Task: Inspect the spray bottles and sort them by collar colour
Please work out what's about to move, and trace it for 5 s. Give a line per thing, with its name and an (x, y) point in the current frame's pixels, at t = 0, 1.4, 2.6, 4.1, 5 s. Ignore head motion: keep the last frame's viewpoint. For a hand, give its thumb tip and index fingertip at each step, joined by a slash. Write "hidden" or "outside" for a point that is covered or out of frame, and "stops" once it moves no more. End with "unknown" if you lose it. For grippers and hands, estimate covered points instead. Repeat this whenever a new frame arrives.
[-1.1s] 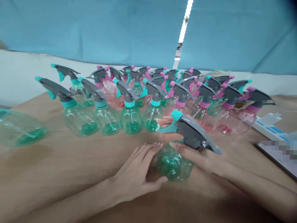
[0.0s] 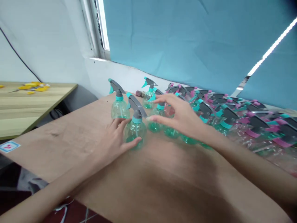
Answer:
green spray bottle with teal collar: (135, 127) (138, 112) stops
green spray bottle with teal collar: (157, 118) (156, 115) (230, 170) (257, 170) (255, 168)
left hand: (140, 137)/(133, 120) (131, 124)/(127, 117) (259, 206)/(245, 160) (232, 178)/(226, 159) (223, 176)/(222, 158)
right hand: (149, 120)/(152, 104) (156, 100)/(157, 93) outside/(270, 148) (273, 150)/(258, 154) (263, 152)/(255, 149)

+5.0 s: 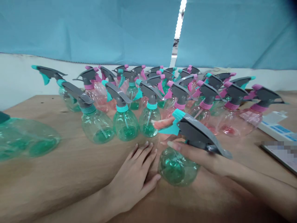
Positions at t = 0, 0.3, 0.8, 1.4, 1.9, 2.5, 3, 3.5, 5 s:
right hand: (171, 146)/(163, 145) (170, 144)/(167, 144) (172, 145)/(166, 145) (179, 145)/(176, 148) (178, 146)/(181, 152) (172, 143)/(172, 152) (169, 145)/(172, 152) (168, 150)/(154, 132) unknown

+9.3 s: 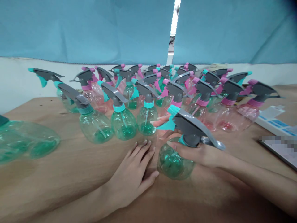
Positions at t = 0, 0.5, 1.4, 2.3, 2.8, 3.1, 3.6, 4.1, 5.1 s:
green spray bottle with teal collar: (180, 150) (180, 150) (181, 150) (160, 172) (146, 187) (90, 205) (40, 172) (51, 141) (55, 130)
green spray bottle with teal collar: (93, 120) (93, 120) (93, 120) (93, 120) (93, 120) (93, 120) (93, 120) (93, 126) (97, 152)
left hand: (157, 172)/(156, 149) (158, 173)/(156, 149) (158, 171)/(157, 149) (170, 191)/(164, 152) outside/(144, 161) (106, 220)/(90, 176) (35, 187)/(24, 164) (48, 149)/(38, 136) (53, 201)/(23, 167)
right hand: (167, 142)/(165, 149) (168, 142)/(165, 146) (175, 143)/(169, 147) unknown

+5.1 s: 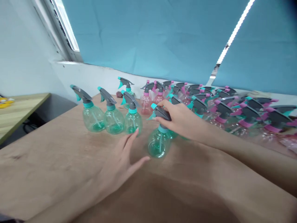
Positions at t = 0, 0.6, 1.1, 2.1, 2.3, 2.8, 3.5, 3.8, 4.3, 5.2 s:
green spray bottle with teal collar: (160, 136) (195, 163) (220, 166) (235, 161) (236, 161) (235, 159) (233, 157) (234, 157) (233, 157) (236, 159)
left hand: (146, 155)/(139, 130) (204, 191)/(192, 151) (233, 195)/(216, 155) (203, 173)/(200, 150) (203, 171)/(200, 150) (199, 168)/(196, 149) (199, 167)/(197, 150) (199, 166)/(197, 150) (197, 163)/(194, 149) (197, 162)/(194, 148)
right hand: (158, 118)/(157, 109) (229, 163)/(208, 135) (233, 160)/(228, 142) (238, 141)/(240, 145) (244, 140)/(248, 151) (237, 143)/(222, 139) (235, 140)/(225, 136) (235, 140)/(225, 135) (234, 141)/(225, 135) (240, 140)/(237, 147)

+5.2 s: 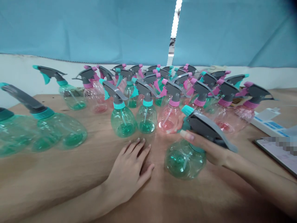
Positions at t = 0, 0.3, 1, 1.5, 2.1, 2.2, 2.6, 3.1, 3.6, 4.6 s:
right hand: (181, 134)/(180, 142) (177, 134)/(165, 124) (177, 134)/(168, 117) (177, 134)/(167, 117) (176, 136)/(172, 133) (178, 136)/(177, 140) (181, 134)/(182, 140) (175, 139)/(164, 130) (176, 140)/(164, 127) (175, 139)/(165, 132)

